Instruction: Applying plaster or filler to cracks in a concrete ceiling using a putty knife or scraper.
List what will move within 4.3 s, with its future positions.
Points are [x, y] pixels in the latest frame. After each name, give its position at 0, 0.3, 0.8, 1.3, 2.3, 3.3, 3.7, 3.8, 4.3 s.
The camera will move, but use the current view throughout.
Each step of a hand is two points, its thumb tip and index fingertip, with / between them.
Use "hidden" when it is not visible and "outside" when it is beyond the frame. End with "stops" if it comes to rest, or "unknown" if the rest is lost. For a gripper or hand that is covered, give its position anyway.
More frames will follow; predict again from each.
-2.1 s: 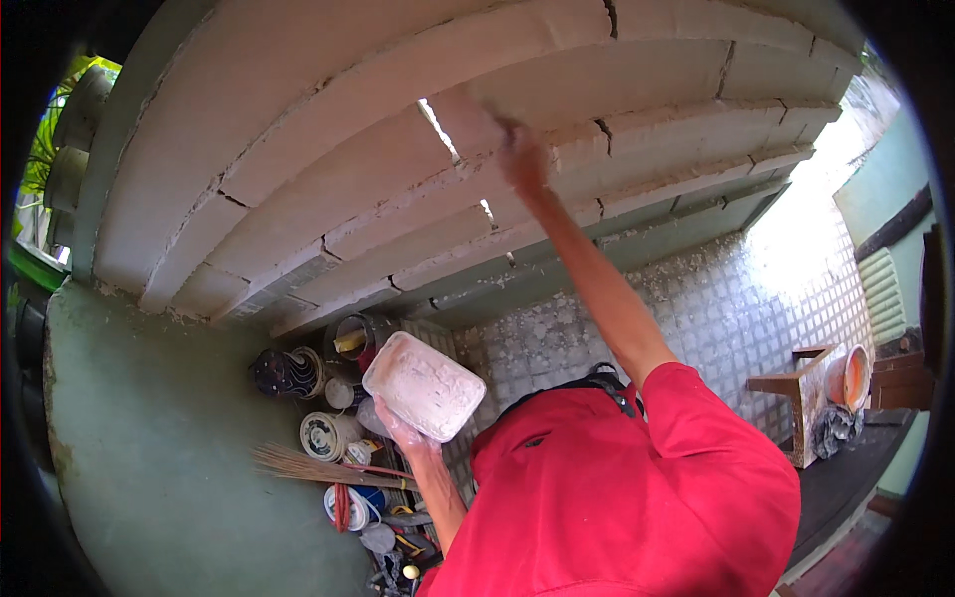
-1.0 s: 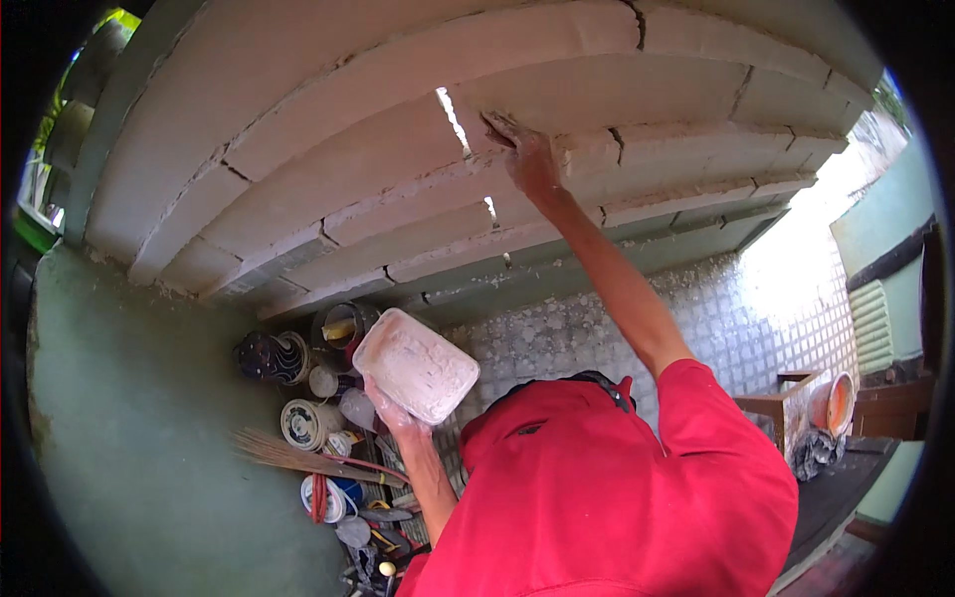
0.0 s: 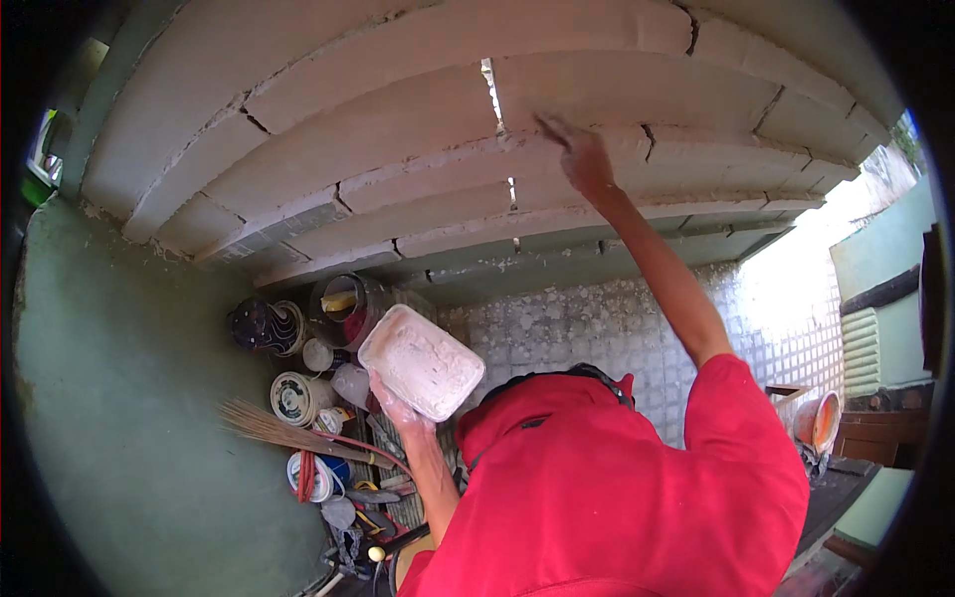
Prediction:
white rectangular plastic plaster tub: [422, 361] [409, 365] [429, 325] [448, 320] [482, 323] [520, 301] [537, 280] [542, 275] [497, 313]
red plaster-covered scraper: [554, 128] [576, 94] [538, 185] [503, 299] [528, 302] [577, 278] [596, 218] [601, 192] [556, 143]
left hand: [369, 369]/[390, 340] [356, 371]/[378, 346] [370, 327]/[397, 304] [405, 315]/[426, 295] [458, 339]/[461, 290] [487, 301]/[503, 281] [506, 281]/[520, 261] [508, 281]/[520, 259] [465, 326]/[472, 302]
right hand: [563, 141]/[542, 115] [576, 113]/[573, 83] [537, 193]/[529, 181] [504, 292]/[513, 289] [529, 302]/[521, 279] [578, 283]/[563, 272] [609, 234]/[597, 215] [607, 213]/[600, 196] [551, 138]/[557, 130]

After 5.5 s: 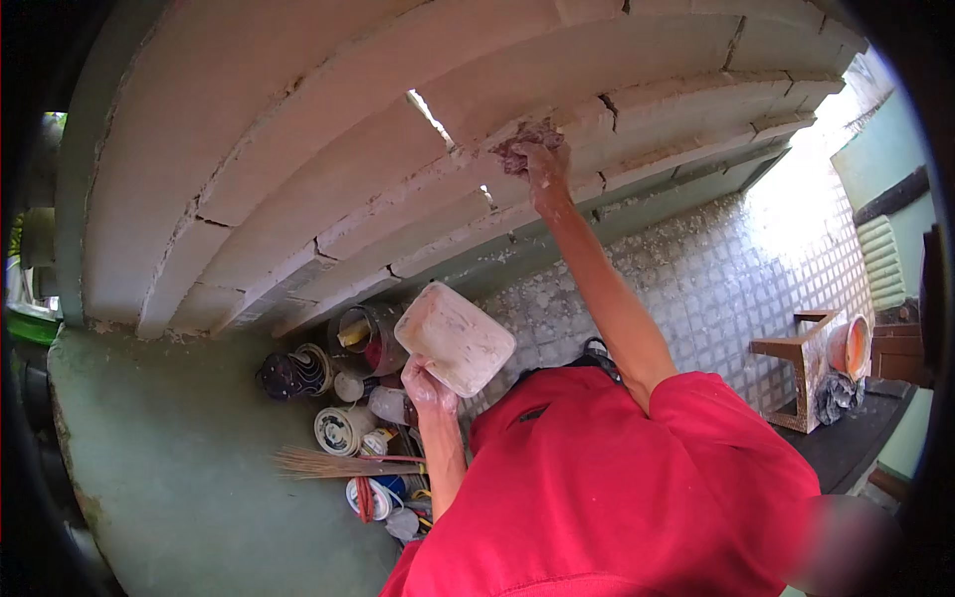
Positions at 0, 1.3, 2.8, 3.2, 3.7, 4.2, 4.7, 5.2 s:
white rectangular plastic plaster tub: [455, 339] [436, 373] [424, 371] [427, 369] [439, 364] [430, 371] [421, 379] [412, 386]
red plaster-covered scraper: [525, 143] [524, 97] [514, 126] [477, 129] [463, 100] [479, 124] [483, 138] [497, 139]
left hand: [428, 361]/[429, 326] [411, 399]/[410, 361] [402, 397]/[401, 360] [405, 395]/[401, 358] [414, 387]/[416, 352] unknown
right hand: [513, 135]/[515, 126] [516, 120]/[522, 115] [513, 134]/[506, 119] [480, 148]/[485, 133] [462, 124]/[452, 93] [467, 138]/[451, 113] [475, 144]/[461, 120] [490, 142]/[474, 121]

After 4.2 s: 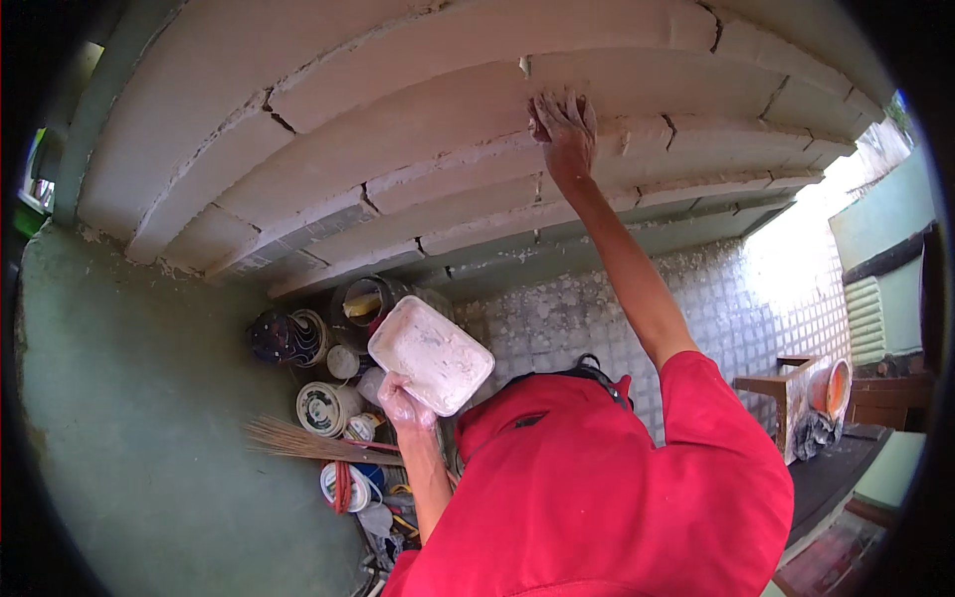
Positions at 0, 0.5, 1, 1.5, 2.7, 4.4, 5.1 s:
white rectangular plastic plaster tub: [463, 344] [452, 351] [441, 358] [440, 361] [455, 346] [442, 331] [457, 319]
red plaster-covered scraper: [557, 112] [557, 126] [566, 131] [558, 109] [554, 125] [500, 314] [520, 304]
right hand: [540, 123]/[534, 95] [548, 129]/[541, 104] [558, 132]/[549, 110] [558, 126]/[558, 117] [555, 138]/[550, 125] [492, 313]/[502, 310] [517, 303]/[525, 309]

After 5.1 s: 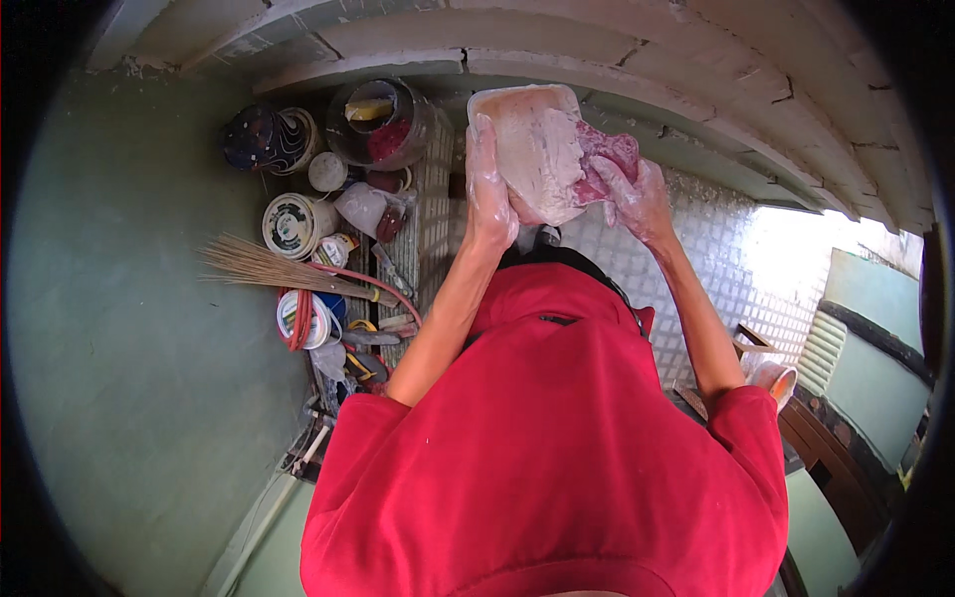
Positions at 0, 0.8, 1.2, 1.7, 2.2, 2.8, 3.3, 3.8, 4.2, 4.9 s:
white rectangular plastic plaster tub: [527, 152] [575, 144] [592, 153] [619, 150] [636, 155] [631, 138] [609, 133] [564, 134] [483, 159] [398, 198]
red plaster-covered scraper: [597, 164] [633, 155] [649, 171] [663, 173] [660, 176] [672, 163] [658, 163] [709, 129] [702, 58] outside
left hand: [481, 123]/[507, 109] [565, 137]/[560, 121] [554, 142]/[594, 132] [579, 135]/[616, 128] [592, 133]/[634, 127] [607, 126]/[632, 108] [580, 131]/[603, 107] [506, 130]/[547, 102] [430, 158]/[471, 123] [349, 207]/[382, 169]
right hand: [598, 163]/[597, 171] [633, 157]/[629, 176] [649, 180]/[645, 189] [661, 177]/[655, 190] [666, 177]/[656, 174] [671, 169]/[663, 167] [665, 169]/[653, 164] [710, 155]/[703, 126] [688, 72]/[705, 56] outside

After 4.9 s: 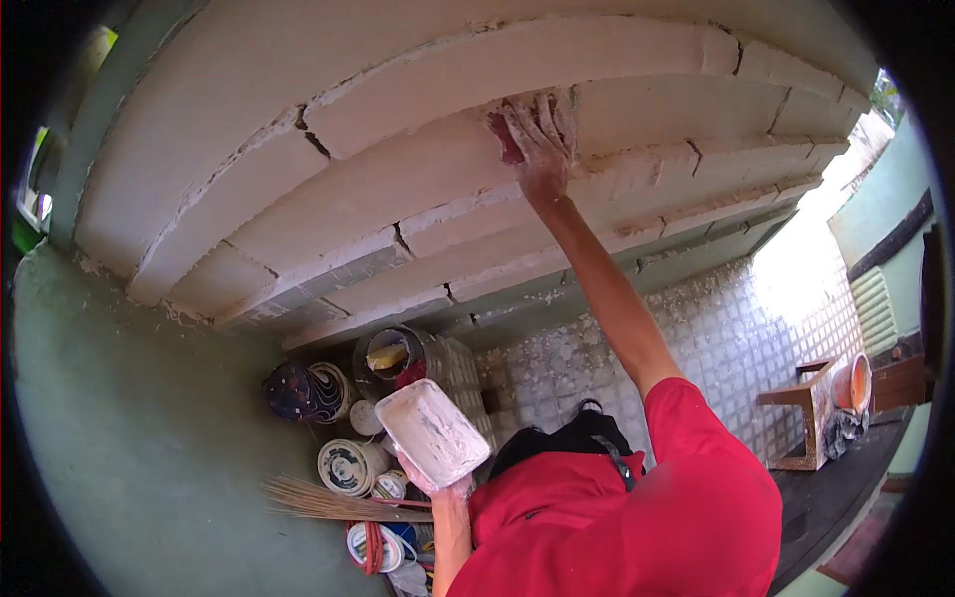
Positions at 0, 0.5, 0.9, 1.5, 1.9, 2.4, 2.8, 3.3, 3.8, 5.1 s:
white rectangular plastic plaster tub: [431, 433] [436, 419] [443, 422] [431, 425] [437, 420] [433, 434] [426, 430] [416, 440] [415, 431] [396, 439]
red plaster-covered scraper: [525, 125] [540, 179] [563, 122] [503, 125] [469, 150] [538, 151] [537, 170] [510, 140] [568, 133] [513, 187]
left hand: [392, 449]/[411, 412] [398, 436]/[417, 399] [402, 437]/[422, 399] [393, 439]/[414, 404] [396, 437]/[420, 400] [395, 446]/[413, 410] [389, 448]/[408, 410] [375, 459]/[394, 420] [377, 448]/[396, 410] [360, 457]/[378, 421]
right hand: [511, 147]/[505, 116] [536, 189]/[534, 159] [563, 142]/[563, 136] [507, 147]/[506, 130] [486, 174]/[467, 149] [526, 169]/[522, 136] [540, 184]/[533, 161] [508, 171]/[519, 163] [563, 155]/[566, 146] [515, 204]/[500, 179]

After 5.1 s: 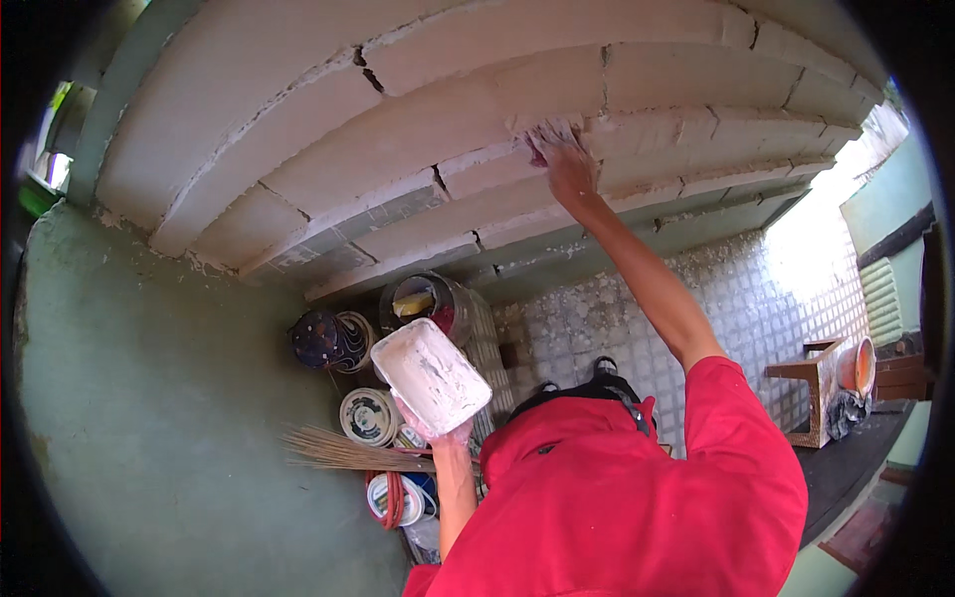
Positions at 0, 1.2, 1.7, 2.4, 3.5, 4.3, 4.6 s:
white rectangular plastic plaster tub: [430, 375] [432, 371] [431, 363] [421, 387] [434, 371] [455, 376] [451, 379]
red plaster-covered scraper: [545, 136] [544, 121] [594, 113] [513, 107] [551, 121] [571, 130] [538, 121]
left hand: [393, 394]/[412, 357] [393, 391]/[416, 353] [391, 381]/[414, 345] [381, 403]/[400, 364] [393, 391]/[413, 353] [413, 391]/[435, 352] [410, 398]/[429, 358]
right hand: [547, 151]/[533, 128] [547, 140]/[549, 125] [597, 106]/[592, 101] [514, 130]/[510, 96] [544, 108]/[547, 105] [555, 120]/[561, 121] [527, 126]/[529, 131]

